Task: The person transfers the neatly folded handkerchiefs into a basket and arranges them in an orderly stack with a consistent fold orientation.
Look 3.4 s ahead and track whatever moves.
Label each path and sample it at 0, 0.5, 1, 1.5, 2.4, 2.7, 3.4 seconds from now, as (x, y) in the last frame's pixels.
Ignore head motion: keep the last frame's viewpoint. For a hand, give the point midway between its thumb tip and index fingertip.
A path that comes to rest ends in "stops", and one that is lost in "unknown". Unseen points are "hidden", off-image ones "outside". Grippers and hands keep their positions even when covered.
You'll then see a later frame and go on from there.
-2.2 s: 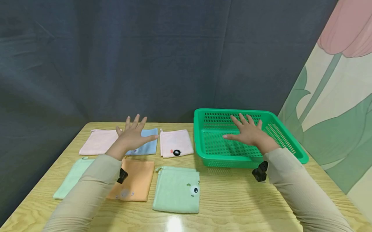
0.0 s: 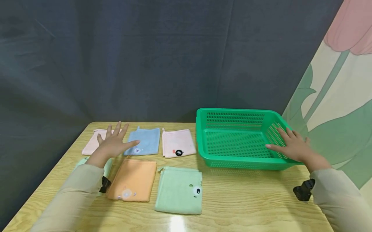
right hand: (276, 136) (284, 138) (291, 140) (294, 141) stops

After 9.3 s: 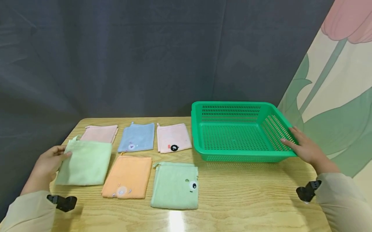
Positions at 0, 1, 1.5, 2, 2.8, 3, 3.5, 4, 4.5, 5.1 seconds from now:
plain light green folded handkerchief: (85, 163) (87, 153) (91, 149) (99, 144) (108, 139) (110, 138) (115, 136) (123, 134) (130, 131) (141, 126)
left hand: (76, 150) (73, 142) (77, 139) (84, 135) (94, 130) (96, 129) (102, 128) (109, 126) (116, 122) (127, 118)

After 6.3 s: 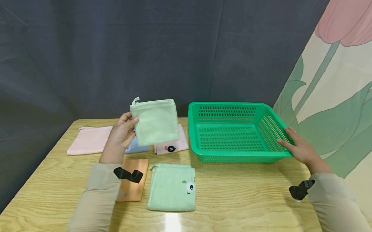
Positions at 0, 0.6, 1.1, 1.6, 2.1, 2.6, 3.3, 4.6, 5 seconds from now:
plain light green folded handkerchief: (156, 122) (169, 119) (180, 117) (189, 118) (197, 117) (205, 118) (216, 122) (224, 132) (226, 135)
left hand: (142, 115) (154, 112) (164, 110) (174, 110) (183, 109) (191, 109) (204, 112) (217, 121) (219, 126)

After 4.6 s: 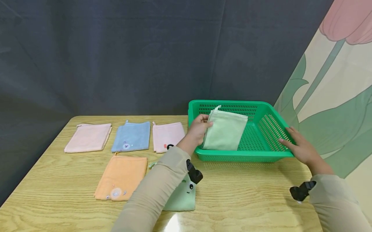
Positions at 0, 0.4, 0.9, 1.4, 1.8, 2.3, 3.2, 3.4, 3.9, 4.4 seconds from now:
plain light green folded handkerchief: (224, 131) (226, 134) (226, 136) (221, 137) (219, 139) (218, 140) stops
left hand: (217, 120) (219, 124) (219, 128) (216, 130) (214, 131) (213, 126) (217, 124) (219, 123) (219, 122) (204, 117)

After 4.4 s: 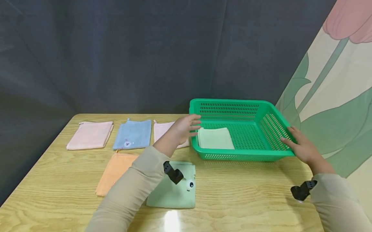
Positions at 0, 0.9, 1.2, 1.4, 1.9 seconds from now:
left hand: (205, 116) (177, 112) (170, 113) (161, 114) (140, 116)

